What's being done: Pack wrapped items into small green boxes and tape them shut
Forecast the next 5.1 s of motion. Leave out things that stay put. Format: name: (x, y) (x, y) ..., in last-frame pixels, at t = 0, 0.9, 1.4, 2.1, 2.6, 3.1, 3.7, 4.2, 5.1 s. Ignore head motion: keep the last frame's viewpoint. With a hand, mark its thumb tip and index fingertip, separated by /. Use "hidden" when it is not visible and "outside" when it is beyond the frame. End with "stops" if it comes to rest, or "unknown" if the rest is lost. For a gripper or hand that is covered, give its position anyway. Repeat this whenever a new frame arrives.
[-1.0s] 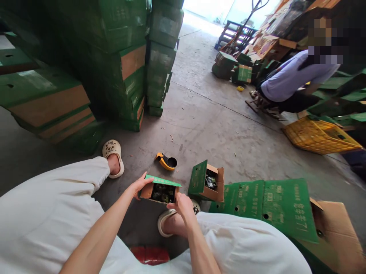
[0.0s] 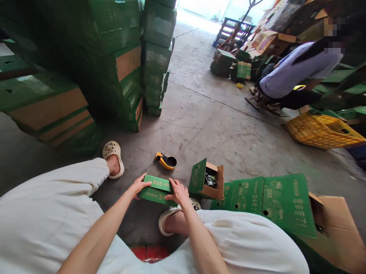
small green cardboard box: (157, 190) (161, 186) (161, 175) (162, 170) stops
yellow and black tape dispenser: (166, 161) (166, 161) (168, 157) (171, 153) (168, 163) (166, 166) (166, 165) (168, 165) (173, 168)
left hand: (152, 181)/(146, 174) (155, 193)/(162, 176) (155, 179)/(156, 168) (162, 187)/(157, 167) (163, 176)/(159, 166) (154, 169)/(152, 162) (150, 159)/(150, 159) (152, 151)/(154, 159) (139, 155)/(138, 159)
right hand: (168, 198)/(169, 179) (160, 198)/(160, 178) unknown

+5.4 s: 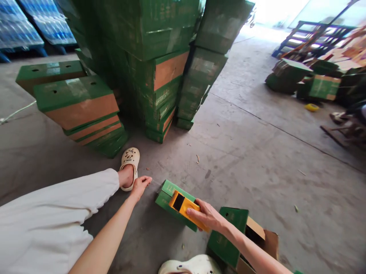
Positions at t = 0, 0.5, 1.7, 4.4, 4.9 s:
small green cardboard box: (173, 203) (173, 203) (181, 209) (160, 197) (158, 196)
yellow and black tape dispenser: (188, 209) (187, 209) (212, 228) (228, 233) (191, 212)
left hand: (153, 178)/(152, 181) (161, 184)/(160, 184) (166, 216)/(177, 191) (166, 214)/(183, 203) (167, 215)/(184, 202)
right hand: (186, 210)/(191, 211) (185, 208)/(190, 211) (203, 226)/(213, 228) (220, 237)/(231, 238) (185, 212)/(187, 211)

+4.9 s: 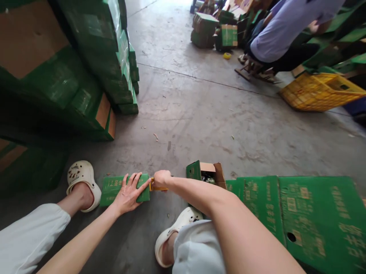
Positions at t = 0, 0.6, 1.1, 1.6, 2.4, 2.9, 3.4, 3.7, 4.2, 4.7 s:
small green cardboard box: (124, 190) (139, 185) (146, 187) (146, 187) (146, 187) (145, 184) (135, 181) (135, 181) (124, 177) (150, 191)
yellow and black tape dispenser: (158, 184) (169, 168) (160, 186) (176, 191) (179, 188) (173, 189) (158, 186) (170, 190) (152, 185) (161, 184)
left hand: (142, 200)/(151, 180) (136, 200)/(127, 180) (139, 183)/(143, 186) (124, 175)/(124, 179) (136, 176)/(132, 172) (151, 199)/(138, 176) (134, 191)/(120, 174) (133, 191)/(120, 174) (132, 196)/(117, 175) (138, 192)/(126, 182)
right hand: (153, 188)/(155, 186) (164, 172)/(170, 170) (157, 190)/(165, 188) (170, 192)/(180, 191) (173, 188)/(182, 189) (167, 190)/(176, 191) (153, 189)/(161, 192) (165, 190)/(174, 192) (145, 187)/(155, 191) (150, 184)/(163, 188)

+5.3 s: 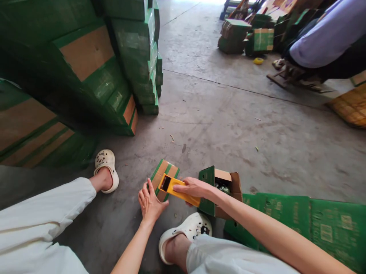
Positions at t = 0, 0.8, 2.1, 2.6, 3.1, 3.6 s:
small green cardboard box: (163, 181) (154, 176) (152, 175) (93, 125) outside outside
yellow and black tape dispenser: (180, 190) (194, 192) (180, 181) (169, 161) (145, 160) (141, 152)
left hand: (164, 198)/(147, 178) (154, 185)/(137, 172) (154, 173)/(140, 164) (96, 139)/(82, 97) outside outside
right hand: (172, 188)/(181, 196) (187, 187)/(198, 194) (177, 182)/(181, 180) (160, 158)/(173, 162) (138, 160)/(153, 163) (132, 148)/(149, 155)

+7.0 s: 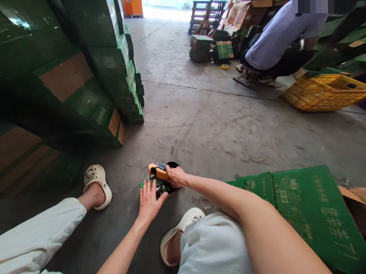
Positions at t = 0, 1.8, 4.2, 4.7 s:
small green cardboard box: (161, 188) (154, 193) (162, 188) (161, 187)
yellow and black tape dispenser: (164, 171) (158, 178) (174, 166) (172, 166)
left hand: (163, 193)/(155, 180) (148, 200)/(148, 189) (144, 185)/(147, 179) (141, 188)/(142, 180)
right hand: (168, 180)/(166, 170) (161, 188)/(162, 178) (170, 173)/(171, 176) (171, 173)/(172, 176)

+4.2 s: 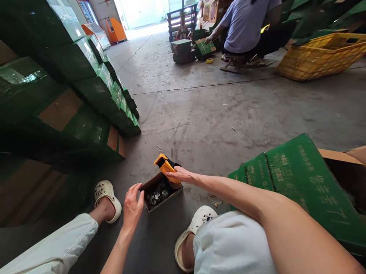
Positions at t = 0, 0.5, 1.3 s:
small green cardboard box: (161, 191) (161, 190) (166, 200)
left hand: (143, 191)/(145, 185) (141, 195)/(142, 187) (171, 202)/(161, 193)

